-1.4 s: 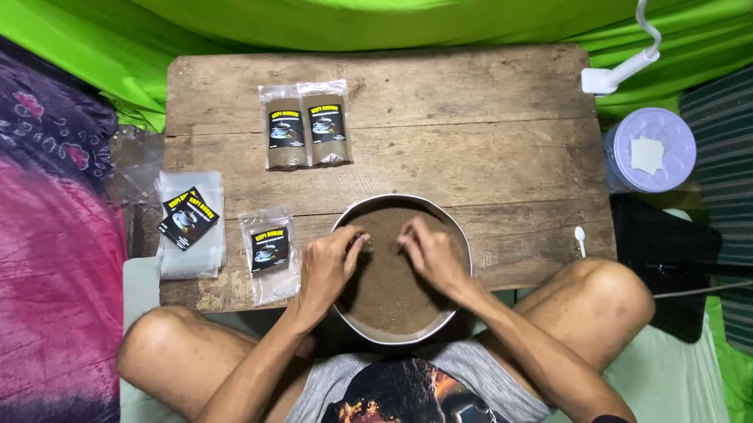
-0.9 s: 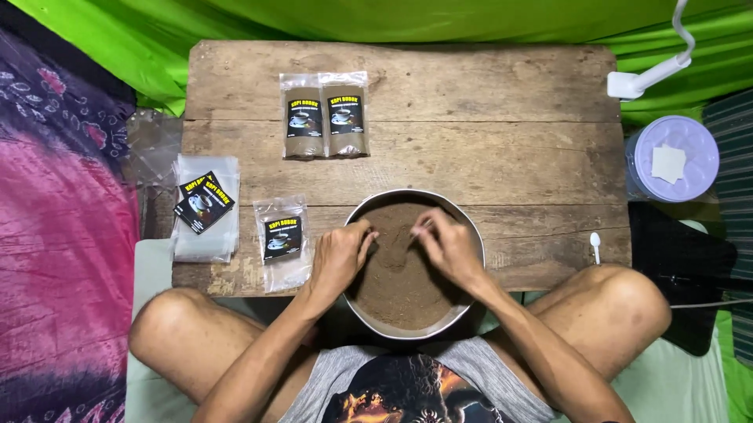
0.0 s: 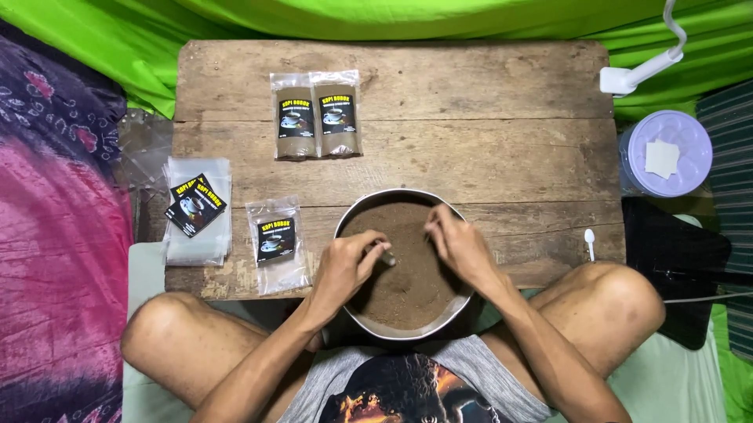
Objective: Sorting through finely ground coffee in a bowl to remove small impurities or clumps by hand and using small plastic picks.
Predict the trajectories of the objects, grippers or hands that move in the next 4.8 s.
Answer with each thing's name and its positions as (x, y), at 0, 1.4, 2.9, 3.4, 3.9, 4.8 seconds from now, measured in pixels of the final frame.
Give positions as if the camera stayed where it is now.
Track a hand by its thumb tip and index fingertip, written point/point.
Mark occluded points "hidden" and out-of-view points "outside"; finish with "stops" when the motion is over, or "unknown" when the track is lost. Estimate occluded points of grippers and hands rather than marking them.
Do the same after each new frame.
small metal spoon: (428, 237) (438, 262) (412, 255) (404, 257) (406, 279) (419, 244)
left hand: (385, 248)/(387, 245) (383, 257)/(383, 253) (381, 263)/(375, 259) (375, 248)/(367, 249) (373, 260)/(368, 256) (377, 260)/(368, 266)
right hand: (433, 232)/(433, 223) (443, 253)/(441, 252) (416, 238)/(415, 240) (409, 241)/(415, 244) (410, 267)/(416, 266) (432, 251)/(429, 240)

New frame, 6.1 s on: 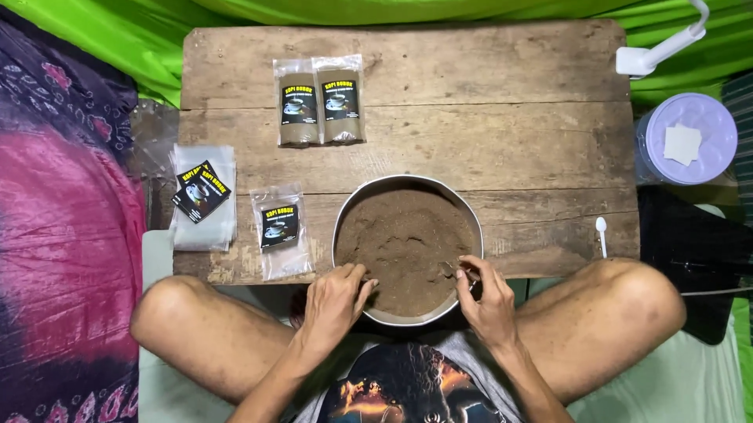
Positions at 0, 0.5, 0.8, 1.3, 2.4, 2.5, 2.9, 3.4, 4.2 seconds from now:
small metal spoon: (366, 280) (355, 286) (366, 282) (368, 286) (365, 287) (362, 290) (380, 304) (385, 306) (375, 260)
small metal spoon: (452, 270) (452, 282) (450, 273) (453, 277) (454, 280) (456, 284) (438, 304) (424, 310) (448, 280)
left hand: (372, 280)/(360, 282) (358, 287)/(355, 266) (364, 285)/(361, 283) (363, 288)/(360, 279) (349, 309)/(355, 293) (344, 310)/(351, 294) (364, 301)/(366, 299) (365, 296)/(374, 300) (356, 276)/(360, 274)
right hand: (460, 275)/(459, 262) (470, 297)/(458, 287) (462, 292)/(457, 276) (467, 292)/(465, 273) (470, 303)/(469, 291) (473, 304)/(473, 293) (442, 299)/(444, 301) (442, 310)/(437, 312) (476, 284)/(474, 286)

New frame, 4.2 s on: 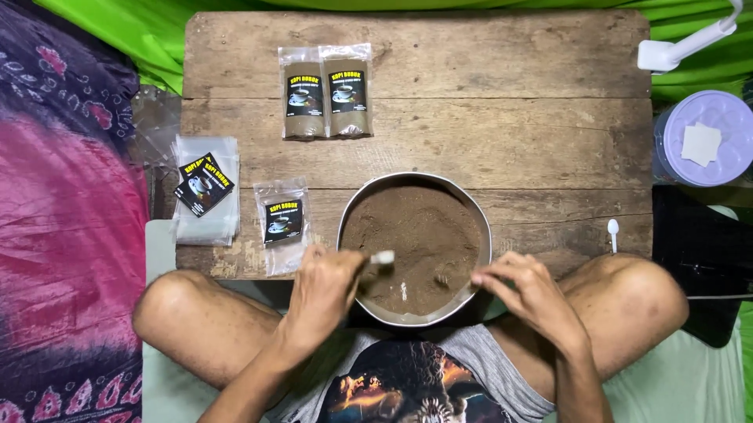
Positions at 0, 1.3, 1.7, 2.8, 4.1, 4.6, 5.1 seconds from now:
small metal spoon: (379, 258) hidden (370, 234) (435, 268) (381, 243) (410, 245) (393, 242)
small metal spoon: (453, 280) (407, 254) (416, 252) (464, 267) (442, 248) (447, 253) (432, 245)
left hand: (359, 274)/(363, 272) (340, 234)/(346, 233) (349, 240)/(353, 241) (424, 277)/(419, 279) (366, 248)/(365, 254) (412, 245)/(401, 251) (392, 241)/(391, 224)
right hand: (482, 285)/(480, 287) (431, 265)/(427, 264) (447, 264)/(443, 263) (479, 263)/(483, 264) (476, 254)/(471, 252) (453, 248)/(447, 247) (438, 246)/(433, 239)

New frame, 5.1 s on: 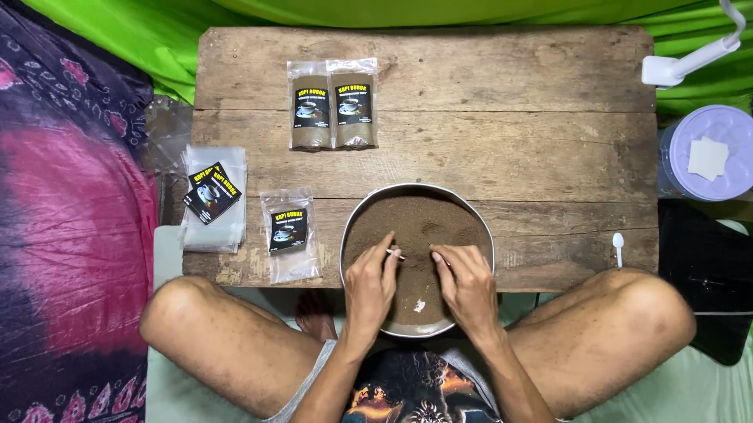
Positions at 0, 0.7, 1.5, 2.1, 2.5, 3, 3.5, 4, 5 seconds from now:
small metal spoon: (394, 253) (385, 227) (380, 242) (387, 240) (388, 241) (384, 248) (391, 248) (389, 239) (403, 248)
small metal spoon: (433, 256) (431, 231) (454, 236) (428, 237) (431, 244) (445, 240) (428, 249) (427, 227) (452, 214)
left hand: (393, 252)/(393, 235) (380, 234)/(386, 222) (371, 242)/(375, 230) (379, 246)/(384, 231) (384, 246)/(390, 232) (378, 252)/(384, 240) (387, 251)/(392, 237) (384, 243)/(387, 232) (402, 251)/(408, 244)
right hand: (439, 257)/(434, 250) (436, 230)/(429, 227) (460, 230)/(455, 231) (436, 232)/(429, 229) (440, 236)/(435, 233) (455, 233)/(449, 233) (432, 248)/(429, 253) (436, 221)/(432, 220) (462, 209)/(455, 206)

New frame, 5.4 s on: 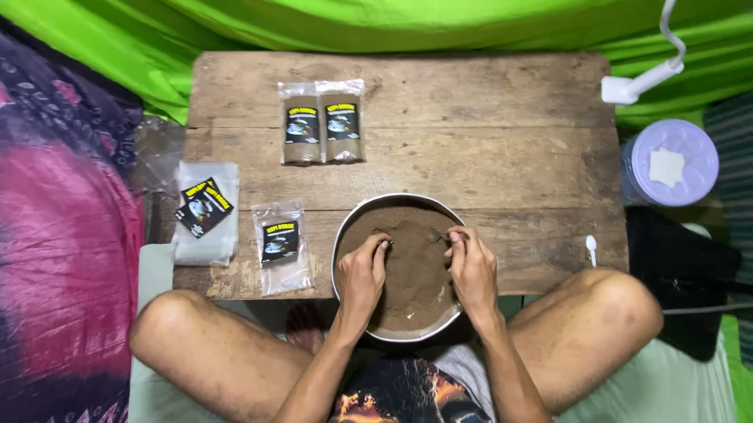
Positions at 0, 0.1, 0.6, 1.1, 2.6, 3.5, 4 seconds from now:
small metal spoon: (388, 244) (392, 252) (379, 228) (388, 242) (385, 256) (380, 249) (385, 266)
small metal spoon: (441, 237) (430, 264) (446, 233) (447, 241) (420, 266) (416, 269) (431, 256)
left hand: (382, 245)/(391, 240) (386, 257)/(394, 252) (369, 247)/(378, 234) (380, 262)/(385, 241) (374, 268)/(376, 250) (371, 253)/(381, 244) (382, 271)/(386, 260)
right hand: (448, 240)/(440, 237) (433, 259)/(424, 257) (463, 250)/(455, 243) (457, 251)/(451, 242) (429, 265)/(421, 264) (422, 264)/(412, 264) (452, 250)/(443, 244)

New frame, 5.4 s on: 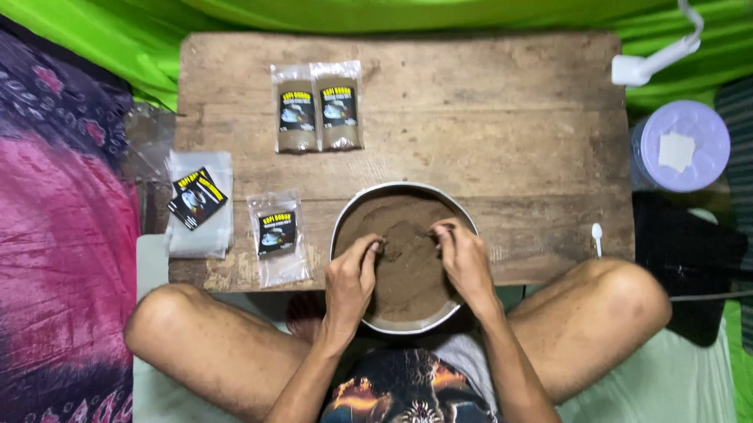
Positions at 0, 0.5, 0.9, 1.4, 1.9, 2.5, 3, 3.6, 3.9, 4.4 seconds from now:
small metal spoon: (382, 243) (400, 252) (399, 255) (371, 236) (383, 245) (388, 257) (379, 246) (387, 265) (383, 264) (384, 271)
small metal spoon: (428, 234) (430, 256) (433, 252) (411, 247) (416, 249) (415, 267) (420, 240) (432, 260) (424, 250) (423, 269)
left hand: (373, 247)/(382, 239) (397, 254)/(404, 246) (397, 258)/(405, 248) (357, 246)/(367, 236) (378, 247)/(386, 241) (383, 261)/(391, 254) (371, 253)/(379, 243) (379, 272)/(388, 260) (378, 272)/(385, 259) (381, 276)/(387, 265)
right hand: (440, 230)/(433, 229) (435, 249)/(433, 258) (452, 249)/(443, 243) (416, 248)/(411, 247) (426, 245)/(419, 243) (423, 266)/(418, 265) (435, 238)/(427, 237) (442, 253)/(433, 252) (430, 241)/(423, 238) (427, 268)/(420, 268)

